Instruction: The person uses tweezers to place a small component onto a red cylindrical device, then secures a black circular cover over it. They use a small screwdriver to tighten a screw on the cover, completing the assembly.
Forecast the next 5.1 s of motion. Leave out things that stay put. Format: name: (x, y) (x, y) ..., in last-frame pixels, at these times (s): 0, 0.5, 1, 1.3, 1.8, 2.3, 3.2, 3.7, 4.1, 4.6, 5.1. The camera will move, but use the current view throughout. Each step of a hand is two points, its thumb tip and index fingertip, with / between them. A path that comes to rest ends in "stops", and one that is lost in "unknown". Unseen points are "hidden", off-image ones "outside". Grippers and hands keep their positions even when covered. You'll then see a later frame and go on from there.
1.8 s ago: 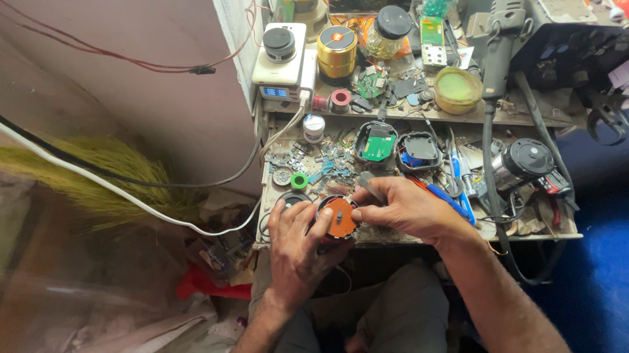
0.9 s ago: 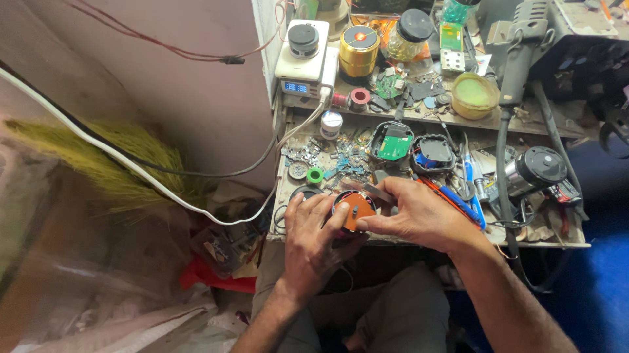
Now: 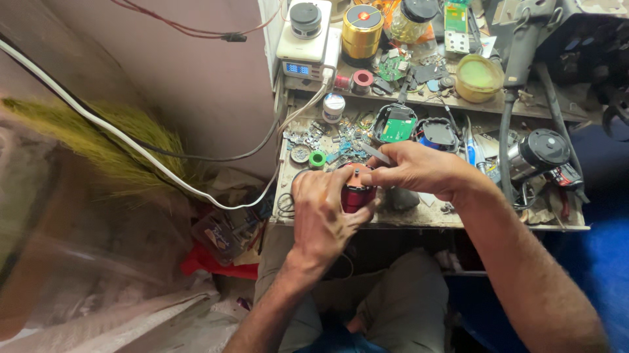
red cylindrical device: (357, 191) (358, 192) (362, 195) (365, 196) (374, 199) (375, 202) (371, 197) (370, 203) (363, 203) stops
black circular cover: (300, 177) (300, 177) (300, 177) (300, 177) (300, 177) (306, 184) (301, 170) (364, 168) (371, 187) stops
metal tweezers: (374, 153) (374, 154) (378, 173) (407, 150) (305, 175) (305, 176) (303, 165) (363, 157) (368, 181) stops
left hand: (375, 201)/(355, 168) (375, 203)/(357, 168) (373, 218)/(358, 182) (374, 217)/(361, 184) (378, 217)/(364, 184) (377, 219)/(362, 185) (377, 217)/(363, 183) (376, 221)/(360, 185) (375, 219)/(352, 181) (379, 217)/(351, 177) (379, 213)/(349, 176)
right hand: (364, 178)/(366, 179) (364, 180)/(365, 179) (373, 204)/(379, 185) (381, 174)/(383, 157) (328, 188)/(298, 172) (330, 194)/(310, 162) (326, 194)/(295, 151) (377, 202)/(349, 143) (392, 216)/(353, 170) stops

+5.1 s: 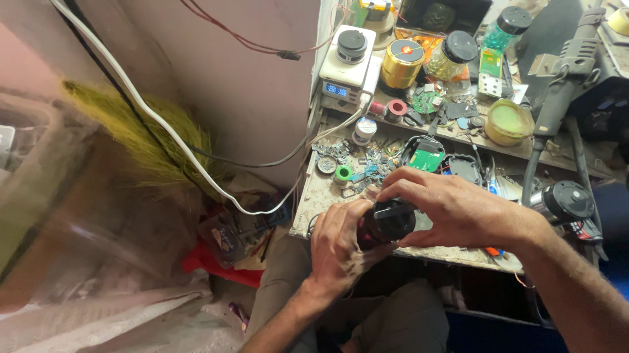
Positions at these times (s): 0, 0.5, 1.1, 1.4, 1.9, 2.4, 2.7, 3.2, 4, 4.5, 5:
black circular cover: (392, 220) (391, 222) (388, 222) (387, 221) (388, 220) (384, 219) (382, 221) (377, 224) stops
metal tweezers: (388, 211) (387, 214) (385, 213) (385, 212) (386, 201) (419, 204) (413, 201) (407, 201) (401, 195) (402, 195) (393, 263)
left hand: (394, 242)/(370, 203) (394, 244)/(364, 196) (397, 244)/(364, 194) (396, 246)/(367, 195) (396, 245)/(368, 199) (391, 244)/(365, 201) (384, 246)/(360, 199) (377, 246)/(359, 203) (362, 239)/(355, 199) (358, 235)/(353, 194) (359, 232)/(352, 190)
right hand: (404, 248)/(379, 199) (403, 252)/(374, 203) (403, 251)/(369, 205) (406, 250)/(368, 203) (401, 248)/(364, 188) (407, 218)/(395, 206) (398, 220)/(387, 206) (388, 217)/(381, 212) (379, 218)/(373, 210) (382, 215)/(372, 198) (372, 262)/(390, 238)

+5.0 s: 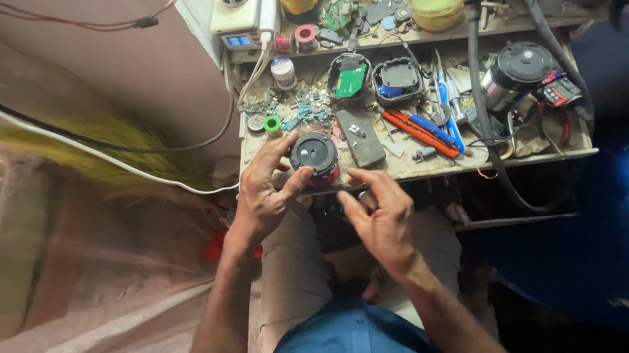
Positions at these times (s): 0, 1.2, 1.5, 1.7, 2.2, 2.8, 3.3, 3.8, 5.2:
black circular cover: (313, 154) (311, 140) (311, 138) (310, 137) (306, 138) (305, 140) (319, 153) (325, 152) (339, 154)
metal tweezers: (362, 192) (339, 166) (340, 165) (340, 164) (341, 165) (338, 166) (349, 171) (351, 127) (363, 126)
left hand: (311, 171)/(294, 132) (305, 153)/(303, 125) (304, 149)/(302, 125) (304, 149)/(302, 124) (305, 153)/(305, 121) (307, 161)/(308, 122) (323, 180)/(325, 132) (331, 180)/(313, 112) (347, 178)/(323, 126)
right hand: (342, 197)/(352, 168) (301, 175)/(331, 140) (302, 174)/(331, 140) (302, 174)/(330, 138) (302, 175)/(330, 136) (302, 175)/(330, 135) (319, 185)/(340, 145) (334, 150)/(339, 130) (349, 150)/(351, 135)

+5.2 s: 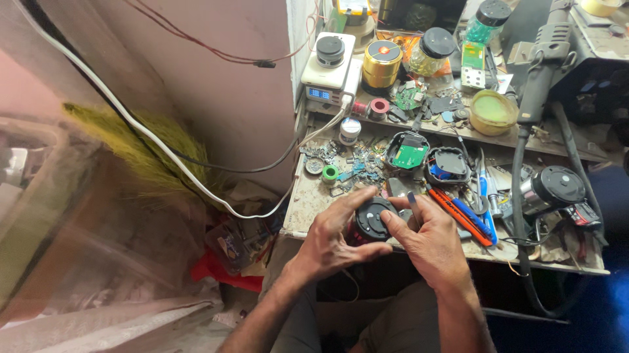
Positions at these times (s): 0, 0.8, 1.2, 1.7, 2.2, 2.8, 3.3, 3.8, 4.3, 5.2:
metal tweezers: (413, 203) (446, 210) (434, 214) (445, 229) stops
small blue screwdriver: (468, 213) (468, 213) (468, 213) (470, 217) (513, 202) (397, 224) (392, 223) (382, 223) (386, 214) (389, 215)
left hand: (382, 244)/(372, 191) (380, 247)/(370, 199) (377, 251)/(366, 201) (380, 250)/(369, 200) (383, 248)/(373, 200) (389, 249)/(378, 198) (390, 249)/(379, 197) stops
right hand: (385, 216)/(388, 202) (451, 230)/(450, 206) (440, 232)/(441, 217) (474, 222)/(482, 218) (509, 211)/(514, 192) (414, 230)/(405, 219) (423, 233)/(401, 224) (391, 237)/(387, 214) (388, 231)/(390, 213) (385, 232)/(401, 216)

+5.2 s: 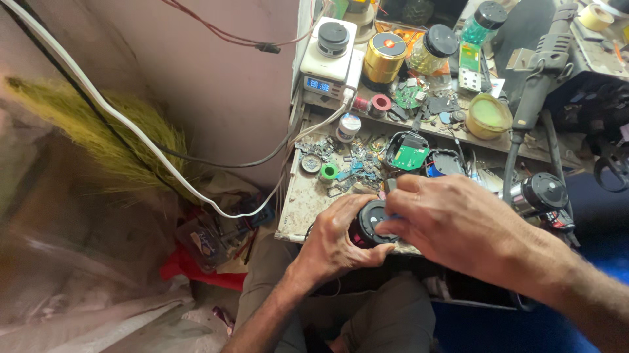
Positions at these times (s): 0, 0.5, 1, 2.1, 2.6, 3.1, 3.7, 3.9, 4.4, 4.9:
red cylindrical device: (369, 228) (366, 229) (364, 230) (357, 232) (361, 228) (358, 238) (362, 240) (362, 233) (356, 230) (356, 229)
black circular cover: (378, 222) (375, 223) (373, 223) (366, 225) (364, 221) (357, 225) (360, 227) (361, 223) stops
small blue screwdriver: (392, 219) hidden hidden hidden (474, 203) (455, 223) (450, 216) (457, 214) (444, 220) (421, 220)
left hand: (390, 249)/(375, 200) (386, 249)/(375, 199) (386, 251)/(372, 199) (382, 253)/(370, 200) (361, 248)/(373, 196) (344, 250)/(378, 215) (347, 255)/(383, 213) (359, 255)/(374, 195) (355, 246)/(366, 198) (374, 230)/(368, 204)
right hand: (386, 236)/(401, 219) (387, 239)/(396, 224) (385, 234)/(391, 221) (383, 237)/(382, 225) (458, 214)/(468, 197) (441, 233)/(455, 218) (437, 224)/(447, 212) (444, 223)/(455, 209) (432, 226)/(443, 215) (416, 226)/(425, 216)

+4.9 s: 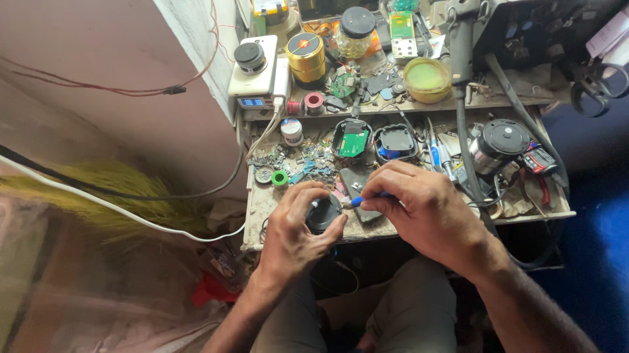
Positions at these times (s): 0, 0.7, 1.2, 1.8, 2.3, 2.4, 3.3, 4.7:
small blue screwdriver: (366, 199) (356, 200) (355, 200) (344, 199) (341, 201) hidden hidden hidden
left hand: (341, 218)/(327, 195) (344, 221)/(327, 193) (333, 247)/(319, 203) (319, 245)/(316, 208) (319, 245)/(313, 211) (317, 246)/(314, 213) (326, 239)/(315, 207) (338, 239)/(318, 208)
right hand: (366, 206)/(370, 194) (366, 201)/(367, 192) (363, 201)/(365, 194) (347, 204)/(352, 192) (341, 205)/(341, 192) (340, 209)/(355, 195) (340, 204)/(344, 189) (338, 204)/(344, 182)

